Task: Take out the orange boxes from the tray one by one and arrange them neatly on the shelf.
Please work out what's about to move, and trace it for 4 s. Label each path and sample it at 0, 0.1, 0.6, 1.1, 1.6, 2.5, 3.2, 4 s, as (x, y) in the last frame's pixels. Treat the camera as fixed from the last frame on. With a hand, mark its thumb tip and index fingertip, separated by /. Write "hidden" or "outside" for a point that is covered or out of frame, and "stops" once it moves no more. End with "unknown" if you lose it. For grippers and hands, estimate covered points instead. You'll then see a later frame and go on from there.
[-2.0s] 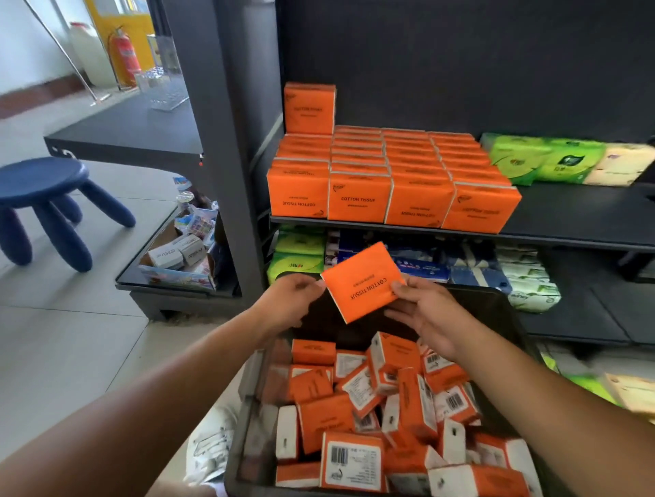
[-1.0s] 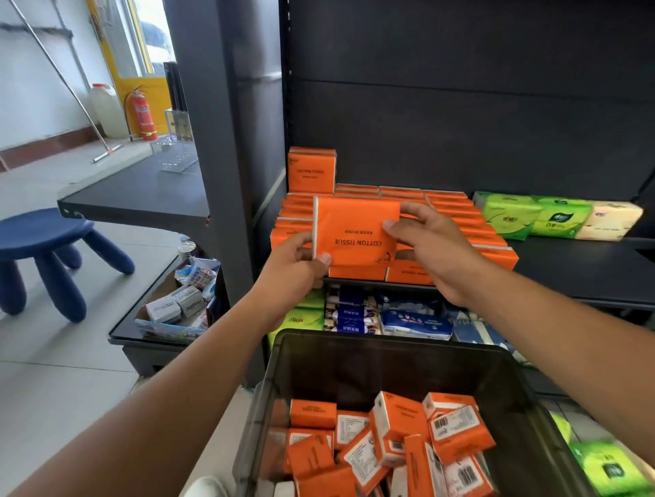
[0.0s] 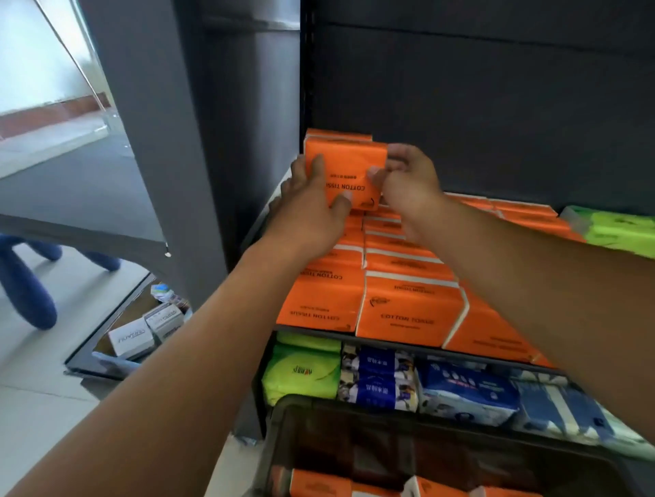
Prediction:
left hand: (350, 191)/(318, 149) (351, 190)/(327, 163) (352, 197)/(332, 172) (352, 222)/(347, 221) (378, 358)/(380, 322) outside outside outside
right hand: (372, 168)/(379, 151) (366, 173)/(374, 156) (363, 173)/(370, 155) (404, 213)/(405, 191) (493, 345)/(479, 314) outside outside outside/(439, 487)

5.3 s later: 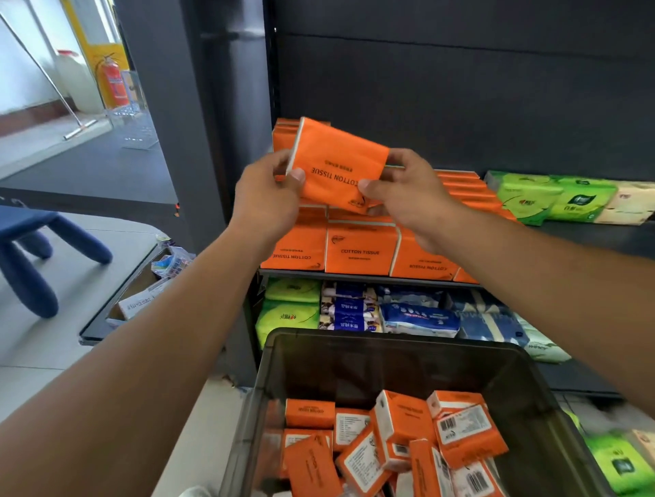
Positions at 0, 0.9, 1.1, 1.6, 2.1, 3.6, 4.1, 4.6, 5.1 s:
orange cotton tissue pack: (336, 166) (300, 159) stops
orange cotton tissue pack: (312, 468) (312, 468) (312, 468) (312, 468) (312, 468) (315, 474) (313, 482) (321, 467) (356, 399)
left hand: (298, 166)/(307, 154) (299, 181)/(294, 188) (298, 177)/(292, 181) (295, 192)/(288, 186) (331, 258)/(334, 248) (309, 441)/(312, 436) (302, 459)/(302, 458) (309, 442)/(312, 452) (330, 405)/(335, 393)
right hand: (360, 182)/(372, 156) (318, 164)/(326, 144) (322, 167)/(330, 148) (337, 173)/(341, 157) (381, 242)/(375, 223) (340, 483)/(335, 487) (319, 494)/(326, 479) (339, 449)/(340, 441) (395, 398)/(394, 361)

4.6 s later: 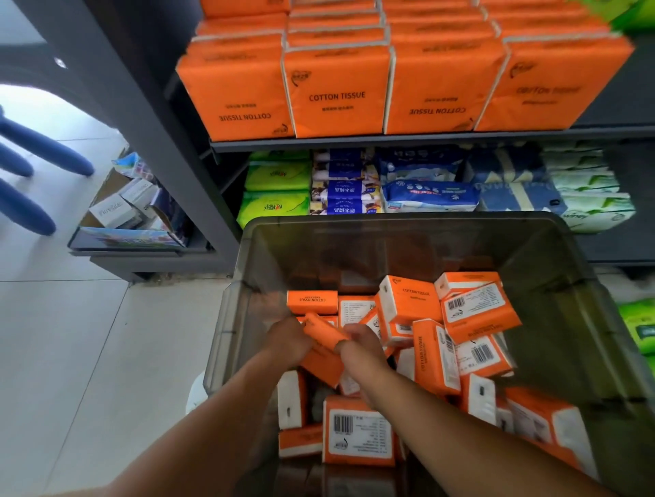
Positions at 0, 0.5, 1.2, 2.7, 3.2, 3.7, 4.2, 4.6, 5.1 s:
orange cotton tissue pack: (323, 348) (346, 281) (378, 141) outside outside outside stops
left hand: (307, 329)/(312, 337) (315, 293)/(321, 282) (316, 169)/(333, 113) (238, 22)/outside (238, 21)/outside (218, 74)/(227, 60) (267, 205)/(277, 191) (321, 302)/(326, 297) (335, 398)/(329, 406)
right hand: (336, 334)/(338, 326) (389, 282)/(390, 243) (446, 104)/(453, 56) outside outside outside (378, 171)/(364, 129) (422, 288)/(410, 263) (374, 405)/(364, 380)

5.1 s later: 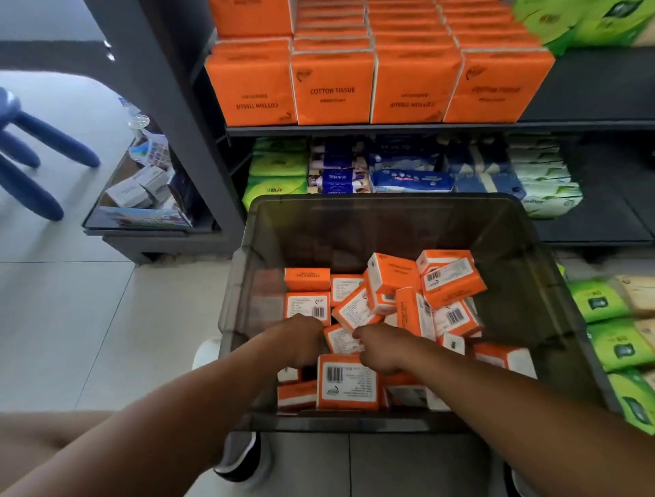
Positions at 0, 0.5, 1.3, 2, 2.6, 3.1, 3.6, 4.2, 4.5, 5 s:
orange cotton tissue pack: (348, 382) (350, 379) (459, 138) (445, 80) (377, 11) outside outside outside (244, 3) outside
left hand: (329, 344)/(323, 352) (313, 338)/(314, 343) (398, 196)/(410, 65) (397, 95)/(393, 101) (321, 27)/(304, 16) (220, 17)/outside (262, 43)/outside (274, 42)/(260, 3) (273, 47)/(259, 20) (280, 111)/(280, 116)
right hand: (361, 353)/(353, 337) (367, 373)/(358, 355) (458, 122)/(439, 128) (505, 49)/(473, 48) (417, 13)/outside outside outside outside (307, 3)/outside (393, 78)/(387, 45)

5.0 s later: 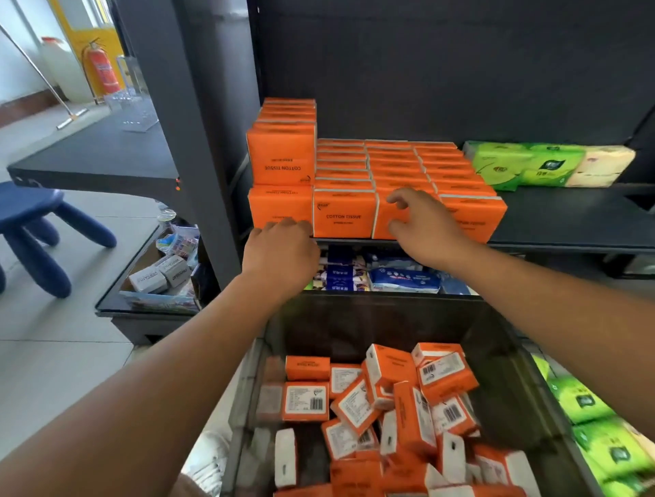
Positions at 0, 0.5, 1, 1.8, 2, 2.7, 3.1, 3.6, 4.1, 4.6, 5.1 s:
orange cotton tissue pack: (476, 492) (476, 492) (476, 492) (483, 495) (455, 449) (428, 294) (410, 247) (331, 190) (278, 171) stops
left hand: (307, 239)/(306, 239) (350, 327)/(351, 325) (361, 417)/(359, 398) (495, 477)/(463, 485) (470, 427)/(430, 441) (444, 324)/(431, 252) (419, 273)/(400, 186) (301, 190)/(302, 139) (285, 201)/(282, 169) (292, 208)/(289, 177) (291, 213)/(287, 181)
right hand: (391, 219)/(387, 196) (426, 319)/(418, 302) (432, 421)/(431, 424) (472, 434)/(467, 440) (469, 395)/(466, 405) (470, 271)/(449, 281) (448, 244)/(442, 229) (365, 184)/(367, 161) (304, 159)/(307, 141) (307, 160)/(312, 141) (319, 172)/(324, 147)

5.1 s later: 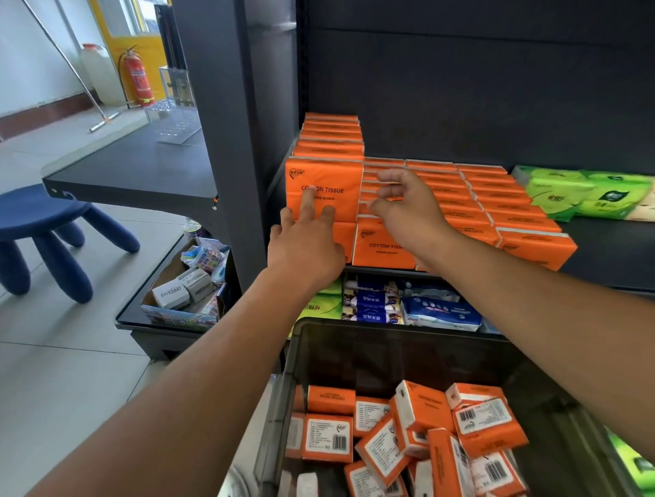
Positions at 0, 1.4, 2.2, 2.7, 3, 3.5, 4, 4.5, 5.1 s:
orange cotton tissue pack: (331, 400) (331, 400) (330, 402) (344, 392) (373, 367) (413, 321) (459, 250) (450, 156) (392, 138)
left hand: (336, 243)/(332, 206) (360, 385)/(360, 381) (331, 410)/(330, 406) (330, 400)/(336, 401) (350, 395)/(357, 368) (388, 344)/(395, 326) (421, 262)/(421, 237) (419, 164)/(425, 151) (420, 168)/(397, 125)
right hand: (370, 199)/(376, 172) (418, 378)/(408, 362) (353, 409)/(347, 386) (366, 395)/(359, 382) (398, 365)/(390, 345) (454, 305)/(452, 280) (492, 259)/(503, 214) (469, 160)/(476, 133) (410, 142)/(417, 128)

